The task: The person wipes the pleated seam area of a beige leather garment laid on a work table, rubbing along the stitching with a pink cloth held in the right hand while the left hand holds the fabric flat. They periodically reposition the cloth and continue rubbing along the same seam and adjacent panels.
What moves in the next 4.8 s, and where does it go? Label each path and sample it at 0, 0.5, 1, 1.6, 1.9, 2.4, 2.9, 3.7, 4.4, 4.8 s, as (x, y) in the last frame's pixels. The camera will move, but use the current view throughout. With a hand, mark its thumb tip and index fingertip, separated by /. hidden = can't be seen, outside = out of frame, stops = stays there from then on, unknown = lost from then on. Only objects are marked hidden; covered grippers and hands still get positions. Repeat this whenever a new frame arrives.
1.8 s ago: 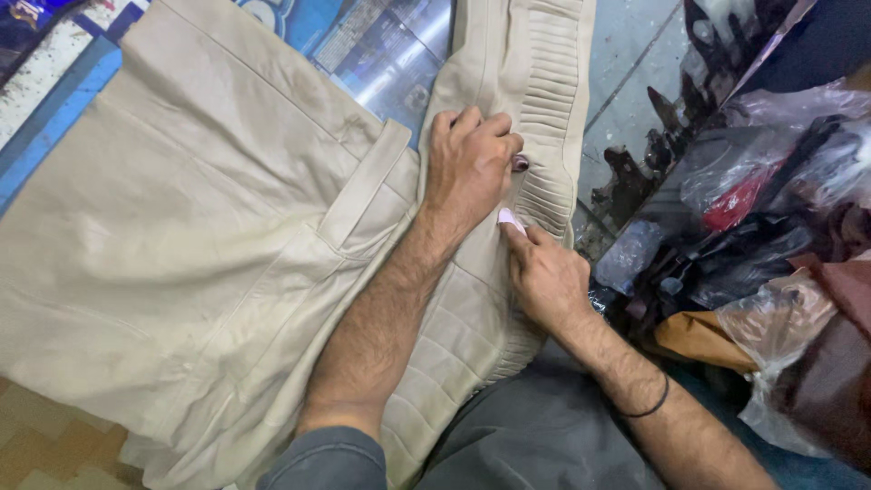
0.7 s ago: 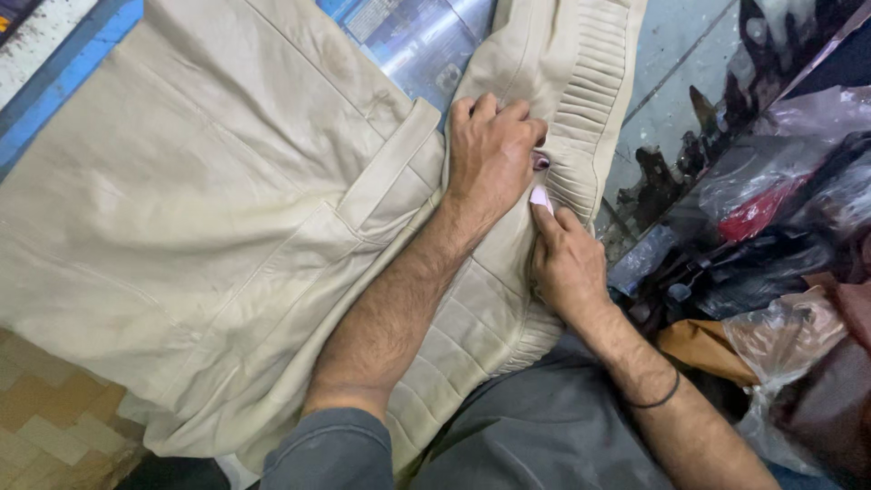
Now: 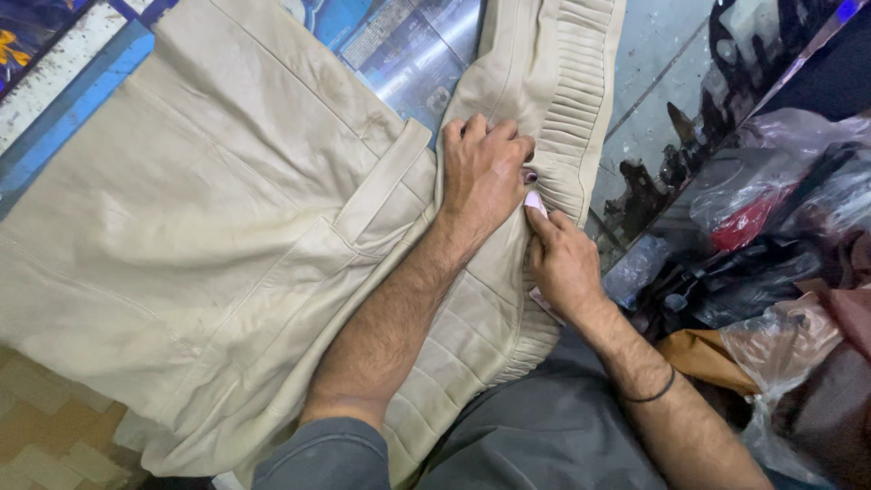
pink cloth: (535, 204) (530, 225) (551, 292) (569, 277) (574, 281) (534, 217) (533, 218) (592, 308) (608, 288) (625, 285)
left hand: (530, 174)/(526, 158) (512, 168)/(536, 138) (502, 155)/(537, 124) (527, 170)/(536, 135) (530, 172)/(536, 134) (533, 169)/(536, 138) (530, 165)/(536, 139) (613, 259)/(636, 238) (629, 265)/(662, 246) (628, 261)/(631, 251)
right hand: (536, 247)/(528, 217) (533, 253)/(523, 218) (542, 245)/(522, 225) (552, 221)/(535, 203) (550, 229)/(533, 214) (544, 239)/(532, 214) (546, 250)/(528, 220) (652, 259)/(627, 239) (676, 264)/(657, 264) (674, 257)/(657, 259)

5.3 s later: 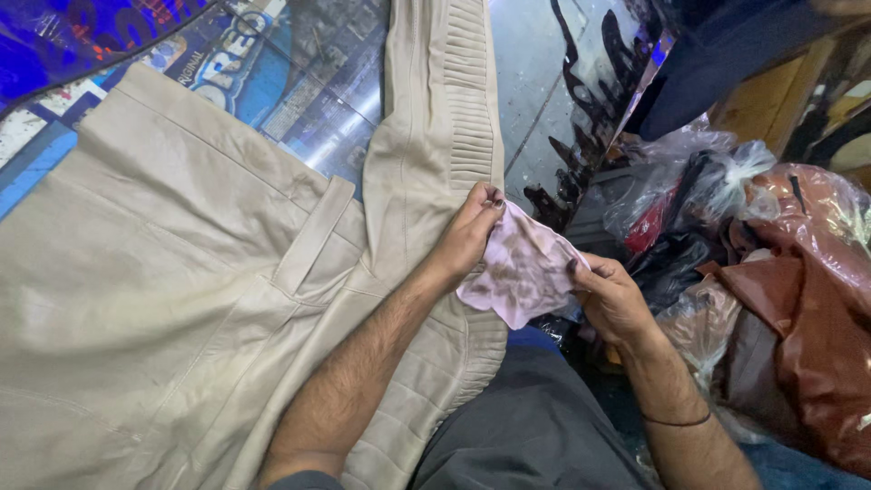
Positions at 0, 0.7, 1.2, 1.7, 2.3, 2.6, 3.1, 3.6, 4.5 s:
pink cloth: (521, 268) (523, 254) (532, 261) (538, 268) (561, 262) (560, 279) (567, 263) stops
left hand: (509, 210)/(512, 205) (505, 207)/(503, 196) (532, 236)/(531, 222) (530, 237)/(528, 216) (536, 247)/(527, 235) (540, 258)/(532, 241) (552, 238)/(561, 231) (552, 241)/(552, 231) (550, 245)/(557, 237)
right hand: (576, 264)/(555, 259) (550, 285)/(539, 269) (547, 284)/(533, 268) (543, 292)/(531, 294) (546, 286)/(542, 276) (540, 289)/(536, 289) (577, 258)/(574, 252) (575, 254)/(575, 237) (565, 263)/(561, 243)

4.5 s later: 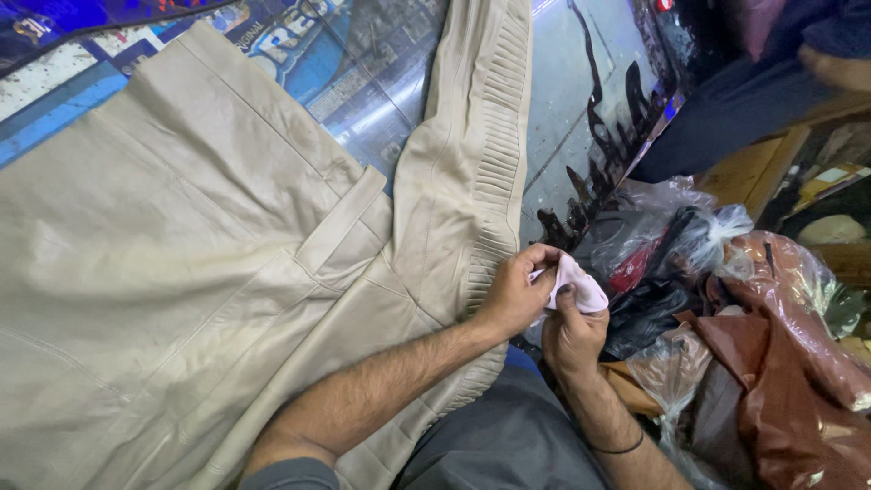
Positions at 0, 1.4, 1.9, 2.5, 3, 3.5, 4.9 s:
pink cloth: (574, 286) (571, 285) (699, 61) (690, 25) (684, 22) (685, 14) (506, 282)
beige leather garment: (305, 267) (305, 267) (312, 246) (315, 240) (318, 239) (335, 219) (302, 266)
left hand: (558, 270)/(566, 263) (552, 301)/(558, 289) (454, 175)/(449, 142) (448, 179)/(437, 142) (451, 179)/(441, 143) (449, 183)/(438, 147) (449, 203)/(423, 139)
right hand: (570, 288)/(568, 270) (570, 272)/(561, 248) (685, 50)/(678, 38) (683, 16)/(681, 0) (681, 23)/(683, 20) (680, 16)/(685, 17) (511, 274)/(493, 258)

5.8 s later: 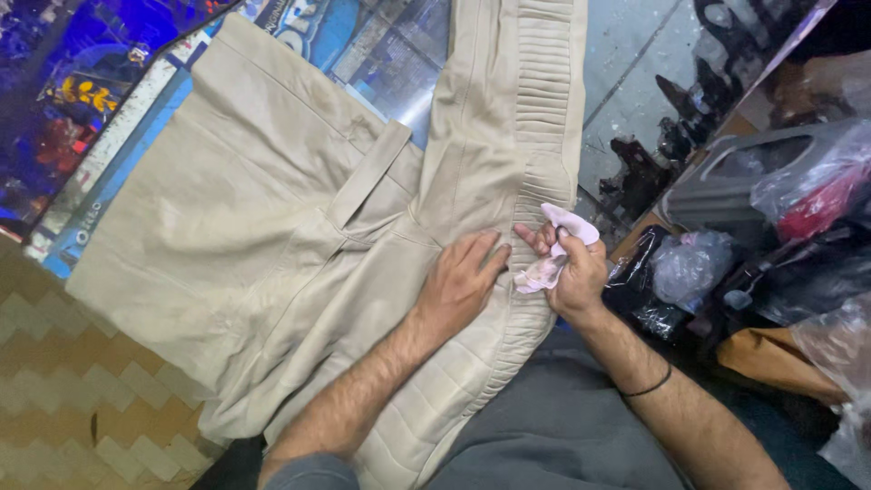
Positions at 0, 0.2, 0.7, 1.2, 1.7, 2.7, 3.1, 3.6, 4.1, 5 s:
pink cloth: (558, 245) (540, 264) (511, 276) (507, 261) (515, 282) (519, 278) (519, 268) (514, 242) (530, 280) (508, 268)
left hand: (506, 273)/(512, 233) (489, 274)/(477, 220) (488, 279)/(486, 220) (490, 281)/(483, 220) (494, 280)/(487, 219) (496, 281)/(489, 219) (496, 281)/(489, 220) (495, 278)/(489, 216) (493, 277)/(482, 216) (489, 286)/(472, 217)
right hand: (558, 235)/(543, 212) (535, 262)/(522, 244) (517, 296)/(508, 262) (512, 297)/(515, 286) (517, 299)/(517, 278) (524, 289)/(524, 263) (524, 288)/(528, 270) (525, 280)/(528, 271) (536, 305)/(527, 283) (514, 288)/(510, 275)

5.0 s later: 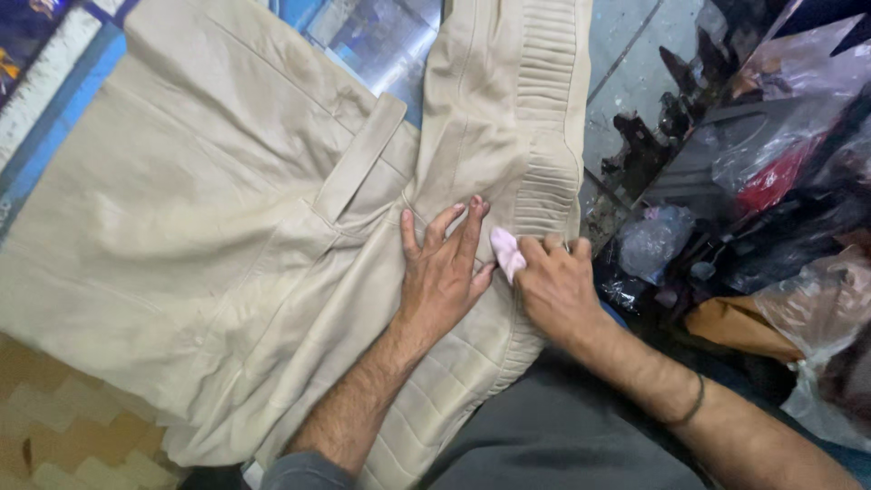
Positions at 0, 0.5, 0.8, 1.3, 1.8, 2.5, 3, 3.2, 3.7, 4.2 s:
pink cloth: (508, 253) (497, 234) (498, 241) (503, 269) (495, 237) (498, 251) (541, 256) (515, 254) (549, 234) (531, 210)
left hand: (489, 273)/(475, 201) (487, 272)/(476, 200) (487, 274)/(475, 201) (486, 277)/(474, 205) (485, 277)/(477, 206) (485, 274)/(478, 208) (499, 276)/(473, 211) (502, 274)/(462, 202) (513, 247)/(505, 187) (515, 244)/(501, 167)
right hand: (515, 275)/(510, 260) (518, 264)/(506, 247) (516, 269)/(507, 251) (509, 277)/(503, 260) (513, 274)/(505, 257) (516, 277)/(503, 258) (543, 270)/(525, 243) (528, 276)/(518, 257) (544, 264)/(532, 223) (538, 239)/(533, 221)

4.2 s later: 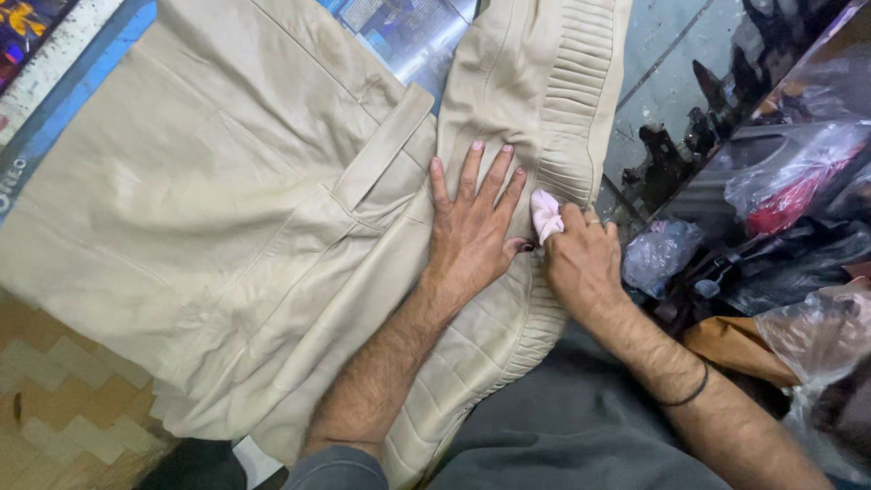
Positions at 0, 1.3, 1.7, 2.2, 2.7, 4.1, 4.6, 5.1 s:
pink cloth: (546, 215) (534, 186) (556, 196) (524, 215) (529, 203) outside outside outside
beige leather garment: (342, 204) (335, 204) (337, 204) (338, 202) (340, 201) (369, 185) (373, 177) (404, 156)
left hand: (527, 248)/(521, 170) (521, 250)/(515, 168) (520, 245)/(507, 158) (510, 241)/(502, 147) (515, 241)/(506, 147) (463, 185)/(437, 146) (466, 180)/(434, 142) (568, 93)/(532, 48)
right hand: (550, 246)/(547, 227) (542, 220)/(540, 206) (555, 220)/(538, 175) (532, 235)/(524, 201) (536, 234)/(531, 216) outside outside outside

